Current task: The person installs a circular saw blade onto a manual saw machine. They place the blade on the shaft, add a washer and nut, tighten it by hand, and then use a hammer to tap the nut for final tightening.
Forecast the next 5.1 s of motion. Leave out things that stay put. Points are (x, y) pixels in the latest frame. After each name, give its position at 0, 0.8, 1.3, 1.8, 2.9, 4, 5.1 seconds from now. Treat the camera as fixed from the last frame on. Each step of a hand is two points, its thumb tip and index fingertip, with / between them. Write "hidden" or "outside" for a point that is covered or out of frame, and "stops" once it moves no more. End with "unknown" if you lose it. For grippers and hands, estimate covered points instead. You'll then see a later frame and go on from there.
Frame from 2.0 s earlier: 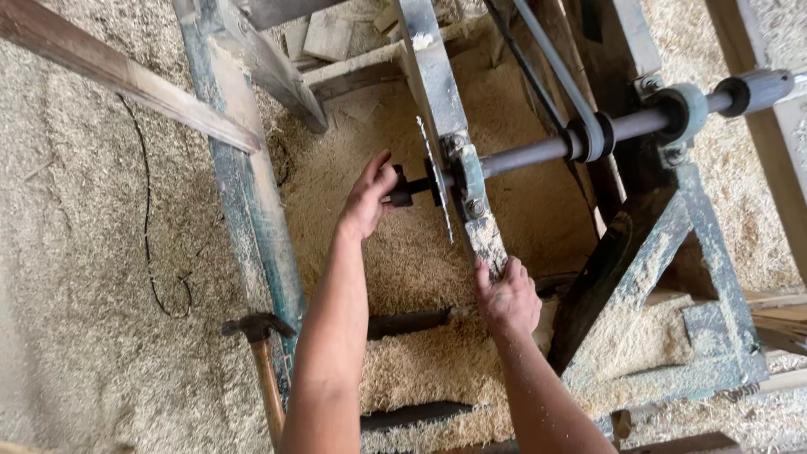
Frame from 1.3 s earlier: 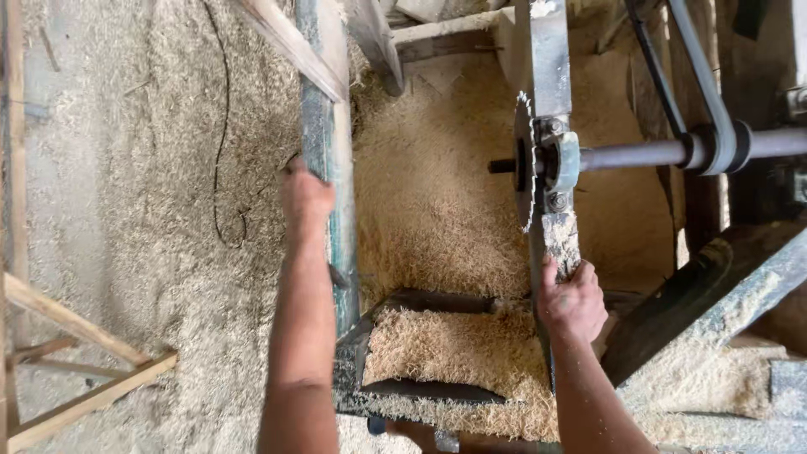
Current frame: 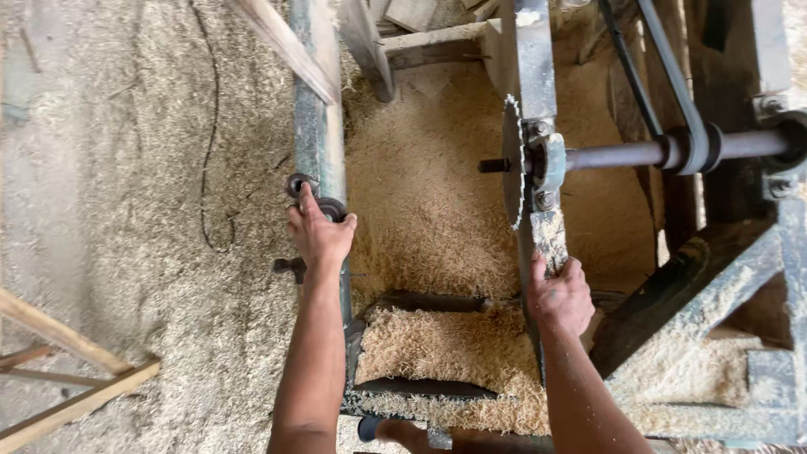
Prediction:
smaller dark circular saw blade: (513, 163) (497, 154) (484, 164) (463, 212) (652, 270) (641, 285) (641, 285)
round metal flange washer: (329, 211) (317, 228) stops
left hand: (354, 223)/(299, 187) (498, 182)/(487, 183) (479, 175)/(470, 179) (460, 229)/(440, 236) (642, 289)/(625, 286) (477, 167)/(483, 169) (540, 115)/(512, 101)
right hand: (538, 256)/(561, 279) (537, 256)/(561, 271) (533, 257)/(556, 271) (529, 263)/(552, 270) (705, 270)/(740, 263) (693, 264)/(745, 261) (692, 267)/(744, 264)

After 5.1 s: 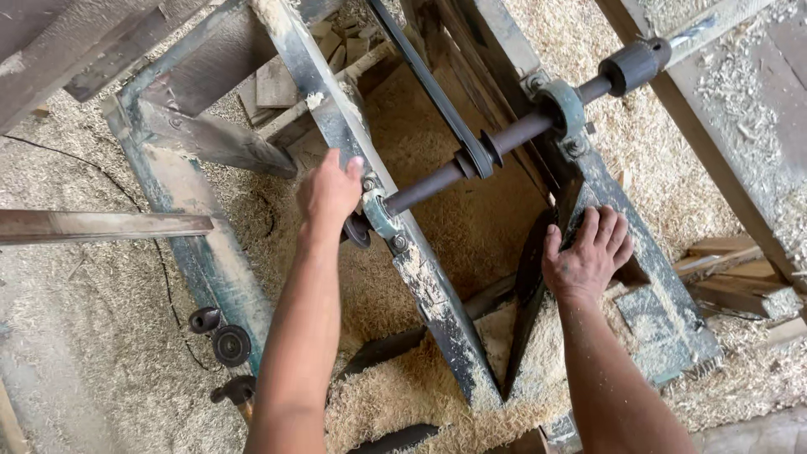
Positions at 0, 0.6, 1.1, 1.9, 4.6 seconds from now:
left hand: (356, 169)/(334, 165) (400, 235)/(387, 246) (383, 250)/(378, 257) (522, 453)/(503, 436) outside
right hand: (552, 230)/(593, 209) (547, 223)/(591, 202) (606, 301)/(596, 270) (656, 299)/(675, 300) outside/(179, 446)

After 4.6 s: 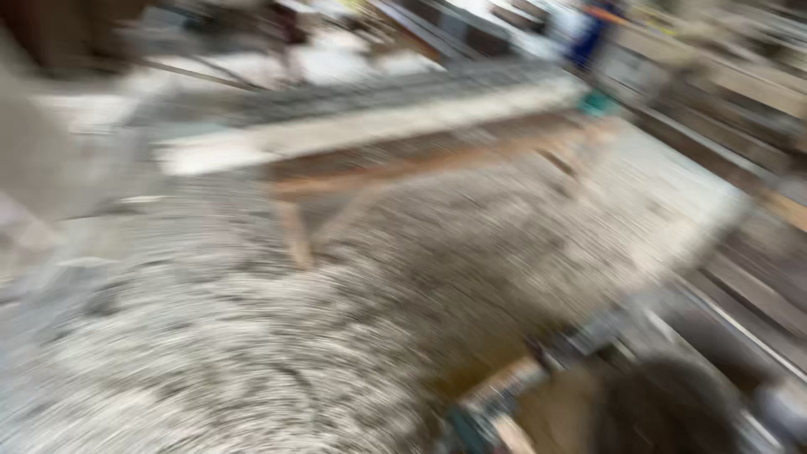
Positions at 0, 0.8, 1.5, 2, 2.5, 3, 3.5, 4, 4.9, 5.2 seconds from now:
small shiny bushing ring: hidden (540, 413) (620, 444) outside hidden hidden hidden hidden hidden hidden
left hand: (345, 437)/(341, 428) (550, 417)/(549, 409) (634, 453)/(631, 449) outside outside outside outside outside outside outside
right hand: (659, 405)/(657, 411) outside outside outside outside outside outside outside outside outside

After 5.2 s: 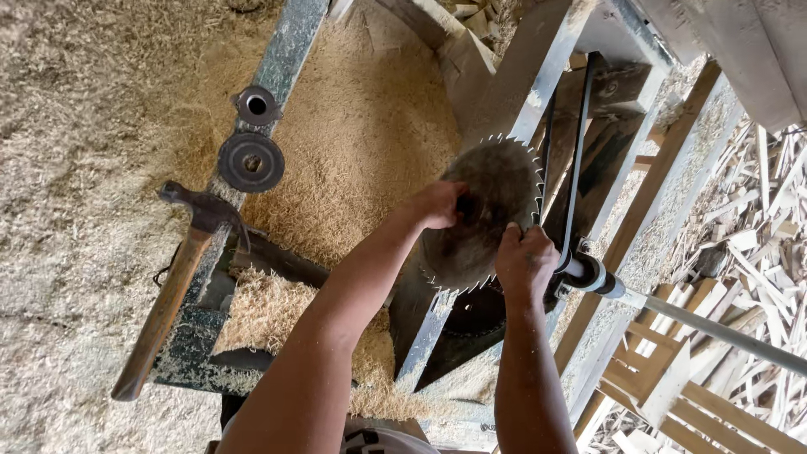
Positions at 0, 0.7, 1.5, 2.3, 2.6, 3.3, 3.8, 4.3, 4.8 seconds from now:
round metal flange washer: (251, 163) (251, 163) (260, 154) (464, 203) (474, 213) (466, 210) stops
dark metal arbor nut: (256, 106) (256, 106) (256, 106) (256, 106) (256, 106) (247, 86) (430, 185) (443, 196) (444, 197)
left hand: (460, 217)/(473, 195) (460, 217)/(473, 199) (285, 152)/(268, 129) (467, 178)/(454, 158) (477, 195)/(461, 176) (287, 99)/(280, 46) (446, 189)/(444, 171) (457, 164)/(436, 193) (450, 149)/(449, 176)
right hand: (515, 225)/(516, 248) (506, 226)/(523, 232) (509, 216)/(510, 222) (507, 215)/(509, 219) (507, 215)/(508, 216) (505, 213)/(513, 213) stops

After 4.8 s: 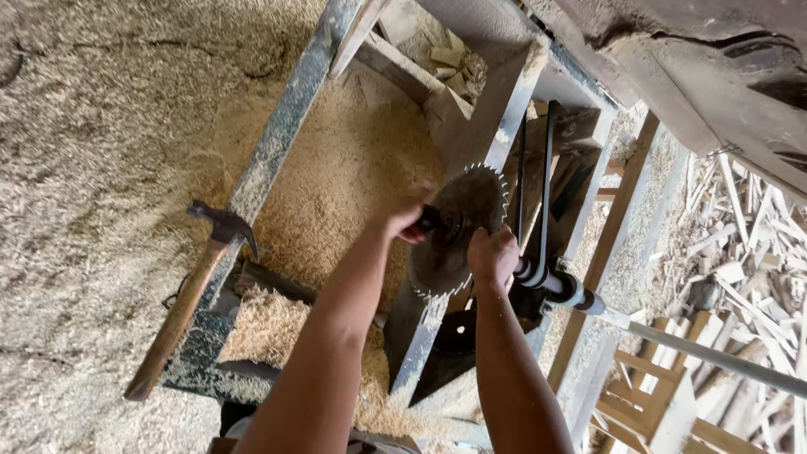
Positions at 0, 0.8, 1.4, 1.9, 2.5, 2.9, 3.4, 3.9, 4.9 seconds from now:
left hand: (432, 179)/(434, 204) (439, 195)/(436, 217) (431, 188)/(425, 218) (436, 177)/(429, 198) (436, 187)/(428, 219) (436, 186)/(427, 215) (435, 189)/(425, 215) (444, 185)/(425, 212) (439, 199)/(426, 212)

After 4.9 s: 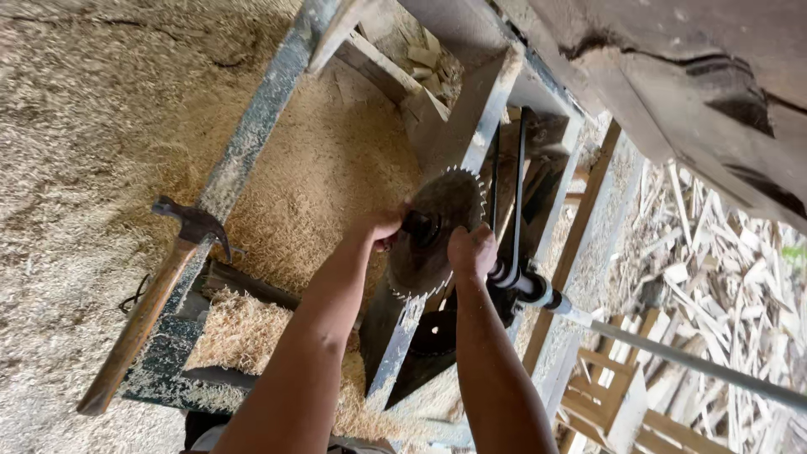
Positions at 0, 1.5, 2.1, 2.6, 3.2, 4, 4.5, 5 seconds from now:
left hand: (417, 199)/(403, 212) (437, 217)/(422, 205) (442, 241)/(440, 220) (442, 240)/(437, 219) (446, 240)/(441, 211) (428, 249)/(436, 211) (426, 249)/(437, 210) (419, 247)/(433, 213)
right hand: (464, 232)/(470, 237) (464, 233)/(469, 236) (461, 234)/(471, 243) (452, 254)/(460, 260) (456, 254)/(461, 260) (443, 255)/(457, 257) (437, 256)/(445, 263) (435, 266)/(445, 263)

